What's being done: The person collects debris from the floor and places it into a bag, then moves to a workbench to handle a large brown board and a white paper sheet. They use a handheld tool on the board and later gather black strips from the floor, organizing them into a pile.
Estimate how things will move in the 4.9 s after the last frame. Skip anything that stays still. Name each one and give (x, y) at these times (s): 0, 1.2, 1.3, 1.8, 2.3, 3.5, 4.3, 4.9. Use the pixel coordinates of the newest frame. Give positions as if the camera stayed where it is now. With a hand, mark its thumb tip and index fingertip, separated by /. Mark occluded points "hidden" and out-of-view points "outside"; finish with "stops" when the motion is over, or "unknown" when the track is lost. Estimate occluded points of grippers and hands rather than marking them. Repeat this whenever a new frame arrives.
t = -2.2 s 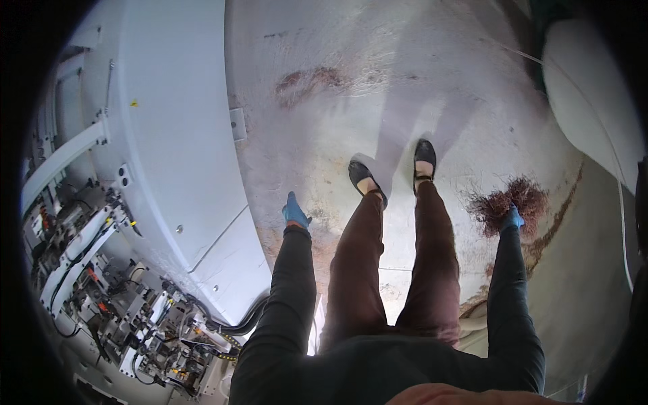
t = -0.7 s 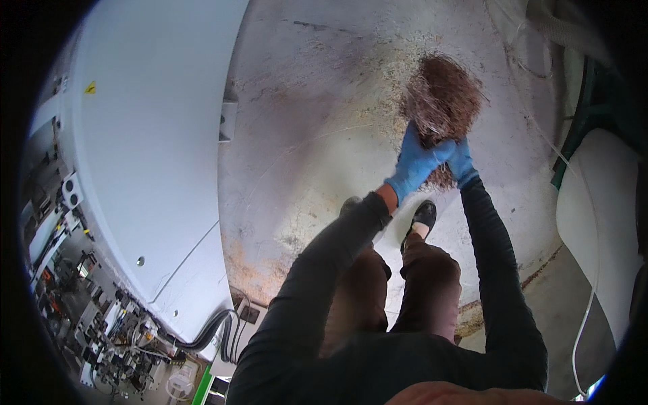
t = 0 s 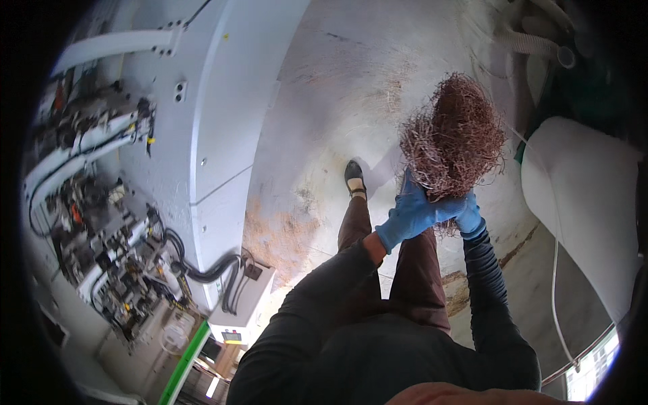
tangled bundle of brown shavings: (453, 142) (272, 337) (273, 352) (274, 382) (290, 373) (276, 325) (258, 294) (266, 323)
tangle of white strands: hidden hidden hidden hidden hidden hidden (181, 218) (270, 322)
left hand: (460, 206)/(441, 160) (288, 357)/(287, 348) (287, 371)/(284, 359) (287, 395)/(282, 385) (314, 369)/(309, 360) (289, 340)/(287, 327) (268, 309)/(269, 299) (287, 330)/(285, 322)
right hand: (441, 192)/(442, 166) (335, 268)/(324, 245) (307, 271)/(296, 253) (311, 335)/(319, 335) (307, 394)/(306, 388) (209, 242)/(202, 218) (196, 225)/(193, 221) (279, 335)/(276, 334)

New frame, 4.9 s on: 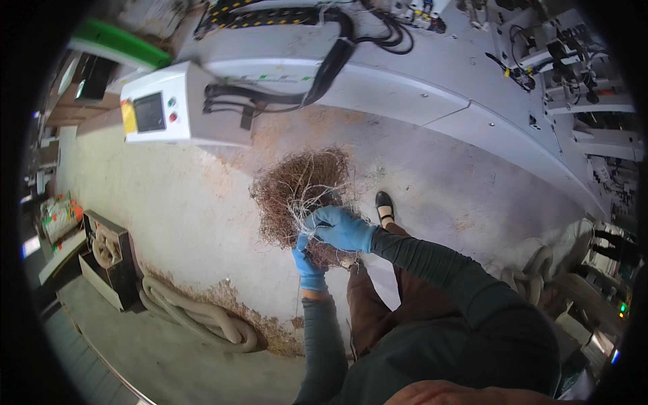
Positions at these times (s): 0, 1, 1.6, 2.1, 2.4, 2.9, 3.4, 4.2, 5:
tangled bundle of brown shavings: (299, 194) (139, 297) (107, 293) (71, 279) (60, 269) (50, 249) (43, 225) (42, 197) (39, 205)
tangle of white strands: (309, 202) (152, 299) (109, 291) (70, 280) (60, 271) (51, 246) (44, 223) (43, 194) (40, 200)
left hand: (297, 232)/(311, 223) (163, 307)/(164, 296) (114, 305)/(111, 298) (75, 294)/(72, 286) (64, 282)/(63, 276) (53, 257)/(51, 251) (45, 228)/(45, 225) (43, 198)/(44, 196) (39, 205)/(40, 203)
right hand: (315, 231)/(306, 223) (152, 320)/(146, 309) (80, 278)/(78, 267) (64, 224)/(67, 217) (66, 246)/(62, 230) (47, 234)/(49, 236) (42, 222)/(44, 219) (42, 193)/(43, 192) (39, 200)/(40, 198)

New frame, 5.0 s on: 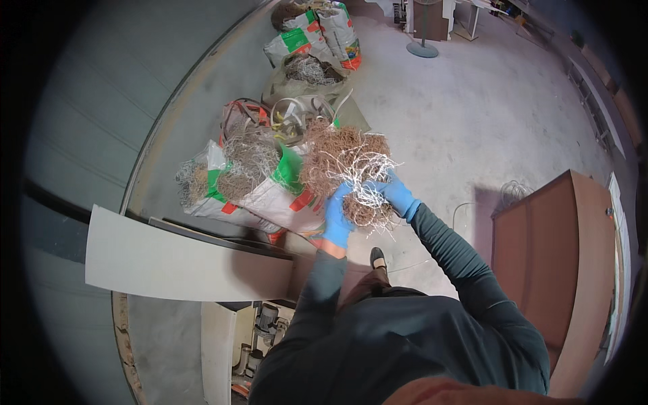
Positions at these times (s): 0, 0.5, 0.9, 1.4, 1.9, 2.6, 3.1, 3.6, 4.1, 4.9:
tangled bundle of brown shavings: (346, 167) (332, 95) (302, 86) (273, 90) (288, 91) (292, 64) (278, 70) (289, 80) (286, 92) (288, 69)
tangle of white strands: (367, 180) (344, 85) (305, 71) (283, 75) (293, 71) (281, 55) (271, 61) hidden hidden hidden
large grey-green woven sack: (307, 81) (307, 81) (307, 81) (307, 81) (314, 94) (312, 97) (310, 90) (303, 94) stops
left hand: (346, 184)/(354, 178) (322, 100)/(329, 92) (301, 83)/(299, 78) (278, 83)/(277, 79) (290, 73)/(289, 74) (298, 53)/(288, 59) (277, 65)/(261, 66) (303, 56)/(290, 58) (283, 67)/(272, 73) (278, 61)/(278, 66)
right hand: (368, 184)/(373, 165) (365, 83)/(365, 79) (353, 60)/(343, 57) (321, 51)/(322, 53) (298, 60)/(296, 57) (274, 45)/(274, 48) (279, 36)/(278, 38) (270, 40)/(269, 42) (272, 42)/(272, 46) (274, 46)/(269, 50)

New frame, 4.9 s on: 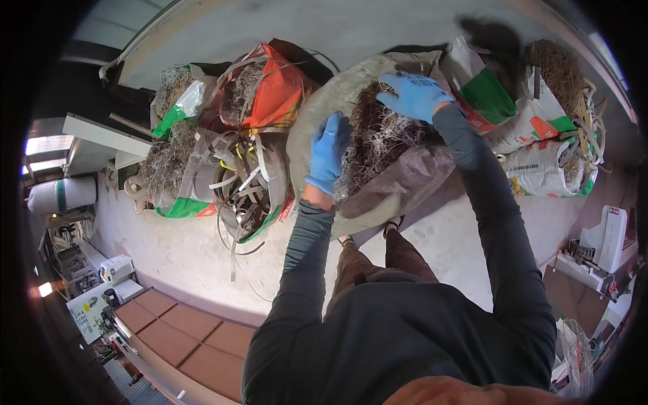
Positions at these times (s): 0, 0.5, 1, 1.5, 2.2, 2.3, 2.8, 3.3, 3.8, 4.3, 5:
left hand: (333, 119)/(340, 113) (354, 164)/(338, 134) (302, 180)/(292, 155) (309, 251)/(316, 224) (347, 394)/(365, 381) (357, 398)/(371, 387) (345, 404)/(349, 398) outside outside outside outside
right hand: (383, 87)/(380, 73) (338, 87)/(330, 83) (375, 135)/(371, 119) (284, 224)/(257, 212) (319, 391)/(321, 389) (332, 398)/(334, 395) (323, 393)/(325, 389) outside outside outside outside

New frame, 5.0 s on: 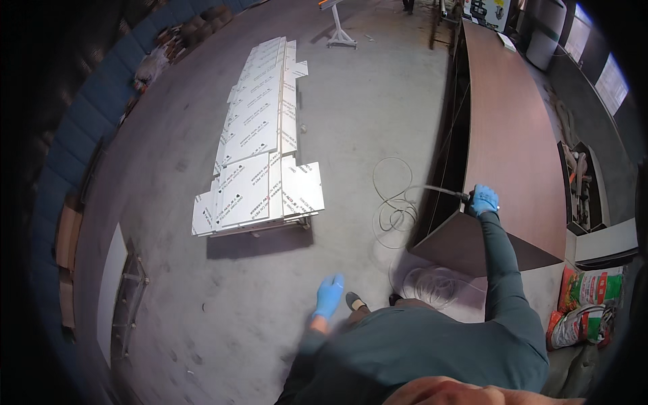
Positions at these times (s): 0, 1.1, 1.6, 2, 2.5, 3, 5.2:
air blow gun with orange trigger and hose: (469, 197) (380, 169) (438, 165) (419, 179) (303, 192) (292, 193) (467, 163)
left hand: (340, 276)/(339, 278) (394, 198)/(402, 222) (420, 205)/(420, 207) (365, 206)/(365, 209) (289, 224)/(292, 230) (274, 233)/(278, 240) (333, 203)/(333, 208)
right hand: (472, 196)/(477, 193) (406, 172)/(412, 157) (436, 160)/(428, 165) (428, 166)/(411, 178) (295, 187)/(308, 199) (286, 188)/(294, 198) (472, 159)/(464, 165)

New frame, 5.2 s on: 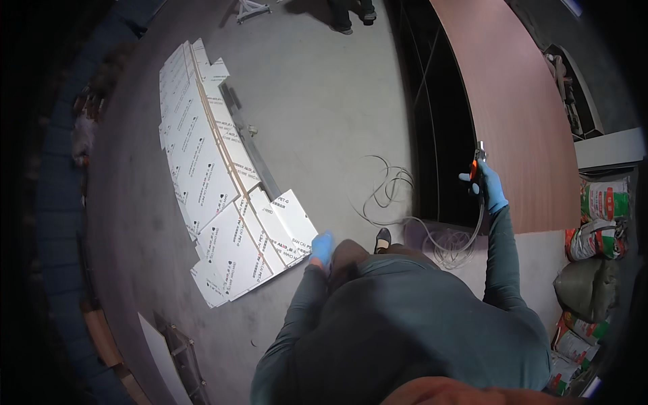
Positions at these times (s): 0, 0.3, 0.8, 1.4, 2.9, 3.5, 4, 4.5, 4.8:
air blow gun with orange trigger and hose: (478, 165) (480, 169) (519, 300) (569, 317) (560, 170) (562, 145) (566, 146) hidden hidden
left hand: (328, 234)/(332, 240) (338, 228)/(337, 233) (485, 209)/(489, 188) (553, 305)/(558, 295) (548, 188)/(542, 196) (557, 167)/(553, 169) (544, 117)/(546, 124) outside outside
right hand: (483, 157)/(473, 164) (481, 165)/(471, 169) (518, 301)/(509, 296) (571, 316)/(568, 304) (576, 184)/(571, 184) (564, 138)/(564, 144) (545, 73)/(545, 78) (525, 44)/(527, 46) (522, 37)/(524, 42)

